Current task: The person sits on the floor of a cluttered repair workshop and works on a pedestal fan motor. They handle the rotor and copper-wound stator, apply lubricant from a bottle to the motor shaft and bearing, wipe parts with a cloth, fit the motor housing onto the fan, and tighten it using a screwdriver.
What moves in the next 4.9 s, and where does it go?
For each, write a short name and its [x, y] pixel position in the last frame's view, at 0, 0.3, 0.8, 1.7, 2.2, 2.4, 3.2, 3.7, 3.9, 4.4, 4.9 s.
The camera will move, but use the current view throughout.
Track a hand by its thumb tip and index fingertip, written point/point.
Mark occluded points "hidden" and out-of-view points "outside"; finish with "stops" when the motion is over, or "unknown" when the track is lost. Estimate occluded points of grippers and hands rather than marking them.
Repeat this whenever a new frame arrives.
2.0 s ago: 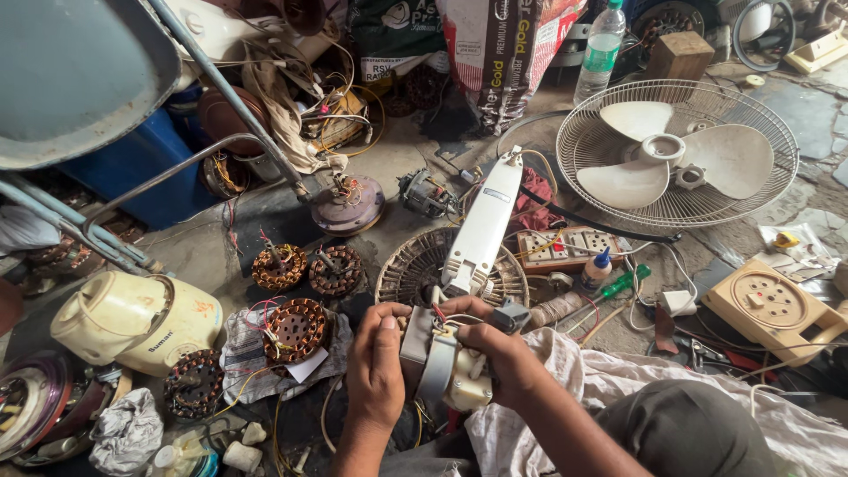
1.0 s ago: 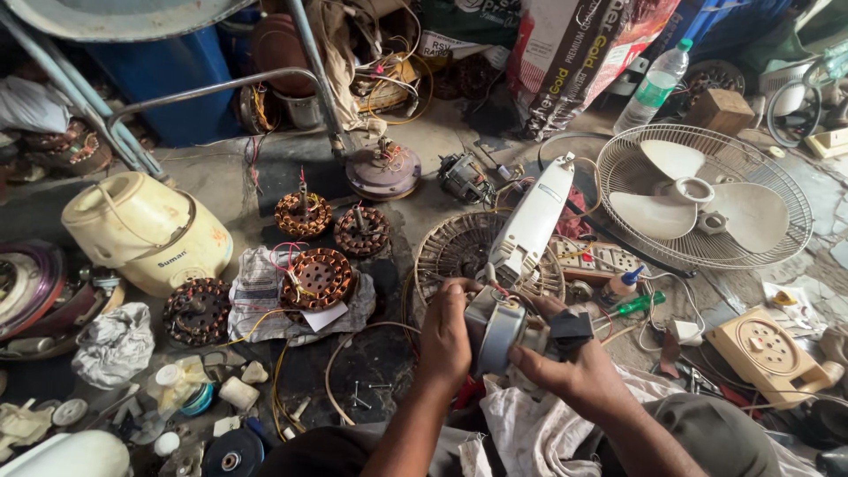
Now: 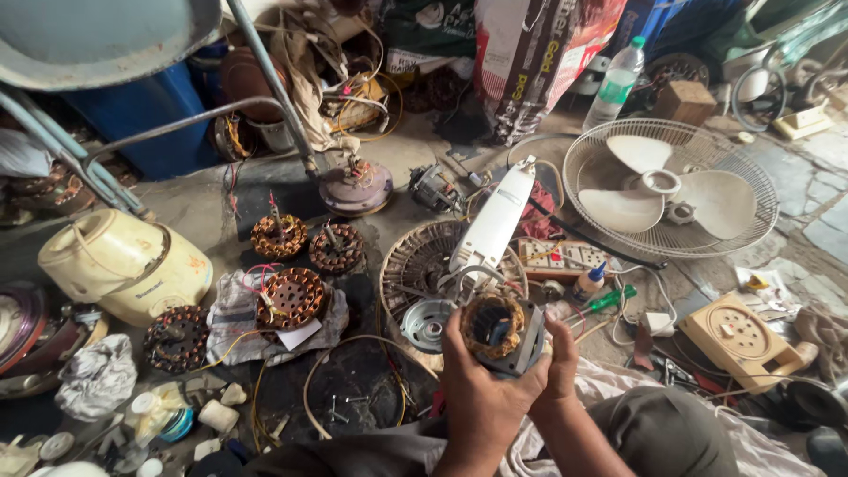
fan motor stator with grey housing and gearbox: [500, 333] [486, 331] [478, 341] [480, 351] [497, 359] [502, 362] [500, 355] stops
small oil bottle with blue nozzle: [591, 281] [591, 281] [591, 281] [599, 285] [640, 255] [665, 253] [572, 379] [577, 379] [577, 380] [575, 377] [590, 375]
left hand: [550, 358]/[466, 306] [516, 366]/[454, 293] [507, 388]/[453, 308] [511, 390]/[453, 312] [528, 401]/[465, 321] [528, 401]/[470, 324] [526, 388]/[468, 320] stops
right hand: [550, 315]/[505, 308] [550, 380]/[548, 367] outside [581, 296]/[603, 291] [628, 244]/[644, 248] [666, 276]/[675, 259] [567, 404]/[590, 362] [566, 399]/[595, 362] [567, 399]/[595, 363] [562, 398]/[591, 361] [586, 396]/[609, 355]

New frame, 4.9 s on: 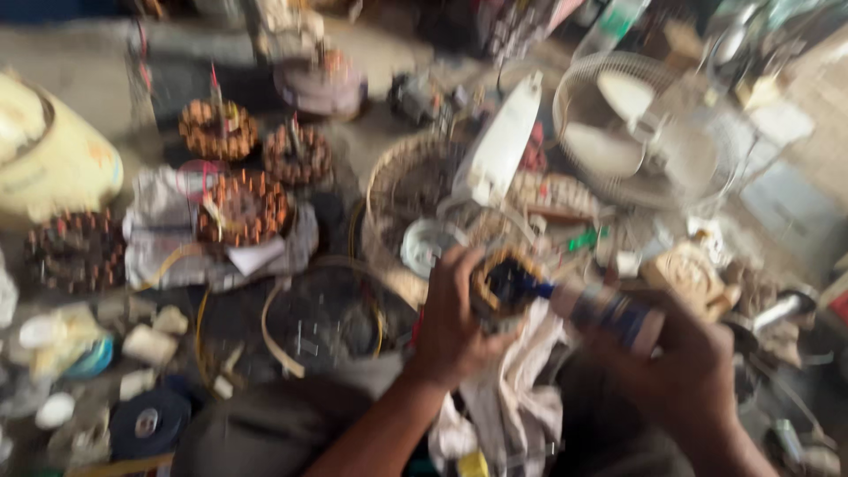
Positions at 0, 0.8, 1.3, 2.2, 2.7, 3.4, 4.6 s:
rotor with steel shaft: [472, 465] [472, 465] [472, 465] hidden hidden hidden [516, 270]
small oil bottle with blue nozzle: [603, 313] [500, 443] [520, 436] [585, 270] stops
left hand: [525, 325]/[481, 248] [530, 324]/[483, 241] [528, 322]/[479, 239] [517, 322]/[468, 243] [512, 315]/[462, 237] [520, 313]/[469, 234] [526, 318]/[476, 239]
right hand: [592, 332]/[621, 293] [497, 468]/[499, 424] [535, 442]/[525, 409] [600, 275]/[622, 230] [533, 444]/[528, 430] [504, 396]/[494, 405] [582, 261]/[570, 247]

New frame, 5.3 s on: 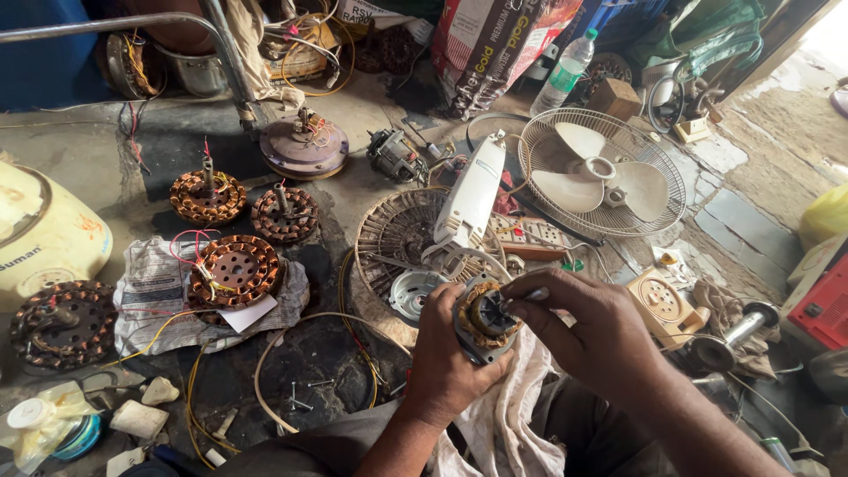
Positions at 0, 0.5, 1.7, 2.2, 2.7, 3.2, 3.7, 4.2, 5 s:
fan motor stator with grey housing and gearbox: [485, 322] [490, 322] [508, 321] [507, 321] [506, 319] [501, 320] [487, 323] [513, 345] [525, 357]
rotor with steel shaft: [490, 313] [497, 312] [506, 317] [506, 315] [503, 314] [502, 304] [476, 300] [506, 327] [520, 341]
small oil bottle with blue nozzle: [563, 303] [563, 303] [563, 303] [563, 303] [563, 303] [563, 303] [559, 308] [578, 277] [506, 267]
left hand: [514, 359]/[459, 285] [514, 358]/[465, 284] [528, 363]/[475, 285] [529, 362]/[474, 283] [526, 359]/[472, 282] [531, 358]/[469, 287] [526, 345]/[470, 295] [545, 378]/[486, 312] [548, 396]/[499, 330]
right hand: [520, 312]/[515, 293] [527, 308]/[520, 284] [560, 303]/[555, 272] [543, 299]/[536, 283] [544, 293]/[528, 275] [665, 238]/[650, 245] [553, 324]/[566, 306] [567, 276]/[577, 282] [509, 283]/[500, 247]

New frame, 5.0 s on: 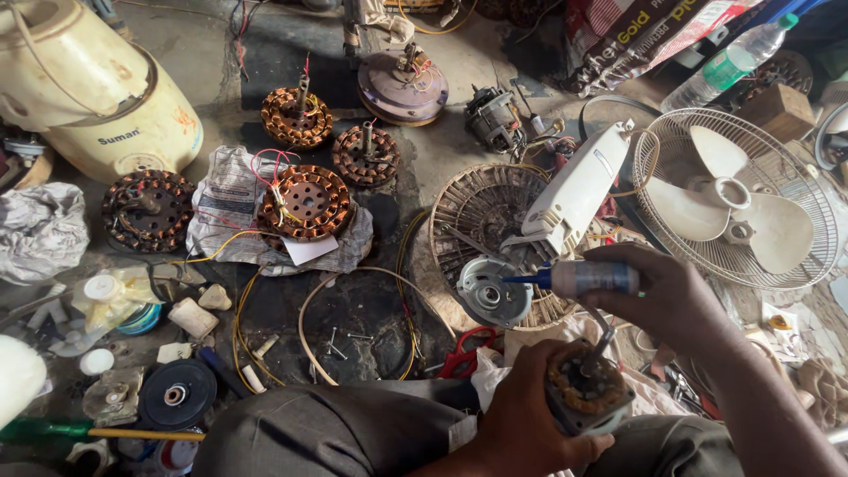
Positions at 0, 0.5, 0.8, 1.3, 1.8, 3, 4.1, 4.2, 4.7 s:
fan motor stator with grey housing and gearbox: [588, 390] [588, 386] [588, 385] [587, 383] [586, 382] [575, 365] [567, 361] [567, 361] [554, 367]
rotor with steel shaft: [590, 371] [589, 370] [589, 369] [588, 367] [587, 365] [570, 340] [562, 335] [558, 332] [544, 333]
small oil bottle with blue nozzle: [590, 278] [563, 283] [564, 282] [568, 288] [567, 281] [695, 313] [747, 329] [727, 337] [657, 347]
left hand: [605, 443]/[565, 348] [605, 442]/[556, 340] [605, 440]/[557, 337] [607, 440]/[556, 334] [607, 438]/[557, 328] [609, 414]/[552, 331] [602, 405]/[551, 329] [592, 399]/[555, 330] [567, 401]/[540, 328]
right hand: [592, 299]/[593, 256] [559, 310]/[559, 260] [559, 307]/[560, 264] [563, 311]/[562, 267] [562, 302]/[561, 259] [694, 348]/[699, 295] [744, 342]/[733, 307] [738, 341]/[716, 314] [638, 359]/[649, 330]

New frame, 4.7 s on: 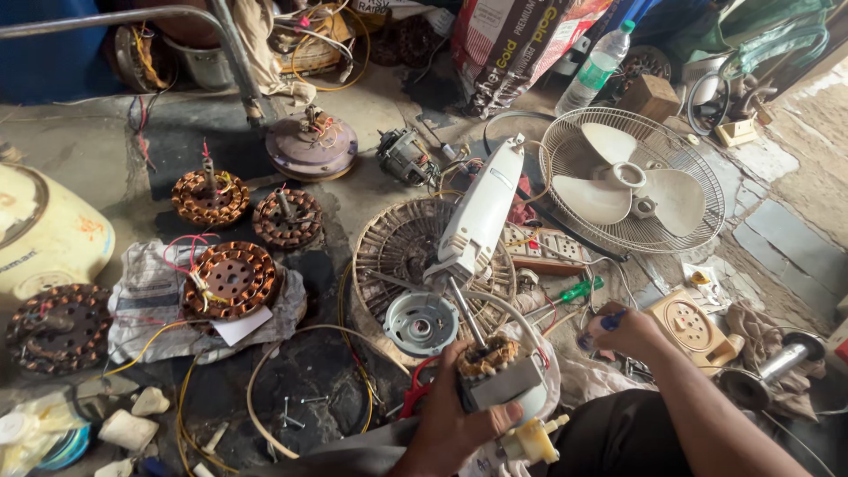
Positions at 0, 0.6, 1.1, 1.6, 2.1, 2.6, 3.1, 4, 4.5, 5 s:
fan motor stator with grey housing and gearbox: [498, 379] [516, 360] [514, 339] [583, 304] [608, 230] [621, 196] [644, 194] [746, 144] [779, 88] [798, 46]
rotor with steel shaft: [482, 348] [502, 335] [510, 305] [577, 254] [582, 176] [577, 120] [583, 122] [651, 69] hidden hidden
round metal motor end cover: [420, 323] [420, 323] [418, 306] outside outside outside outside outside outside outside
white fan stand arm: [482, 208] [482, 208] [479, 198] [556, 172] [426, 240] [448, 239] [454, 245] [464, 245] [485, 249] [497, 242]
left hand: [513, 409]/[481, 344] [543, 390]/[503, 330] [410, 304]/[381, 319] outside outside outside outside outside outside outside
right hand: [588, 346]/[592, 315] [568, 374]/[528, 348] [566, 356]/[516, 337] [648, 353]/[576, 269] [635, 292]/[639, 181] [650, 228]/[630, 147] [660, 248]/[651, 158] [710, 224]/[827, 43] [755, 164]/outside [783, 112]/outside

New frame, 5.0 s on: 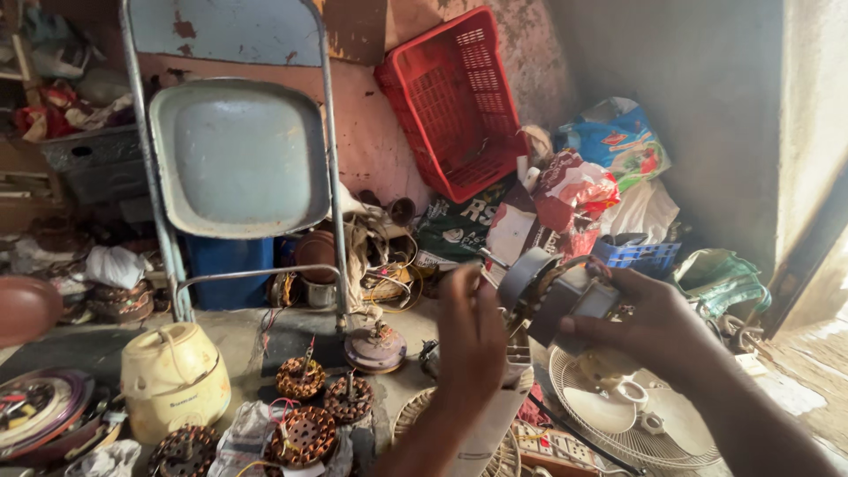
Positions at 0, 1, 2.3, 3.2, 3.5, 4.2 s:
fan motor stator with grey housing and gearbox: [575, 303] [568, 315] [545, 318] [460, 318] [445, 313] [429, 294]
round metal motor end cover: [525, 278] [520, 281] [506, 289] [431, 283] [412, 275] [395, 266]
white fan stand arm: [493, 413] [458, 434] [481, 421] [456, 413] [447, 404] [441, 393]
left hand: [485, 289]/[479, 268] [558, 379]/[520, 335] [548, 369]/[496, 258] [462, 368]/[419, 267] [453, 349]/[405, 266] [440, 329]/[382, 258]
right hand: [564, 325]/[590, 282] [570, 320]/[581, 289] [578, 294]/[578, 267] [495, 304]/[476, 284] [491, 302]/[472, 284] [505, 332]/[521, 297]

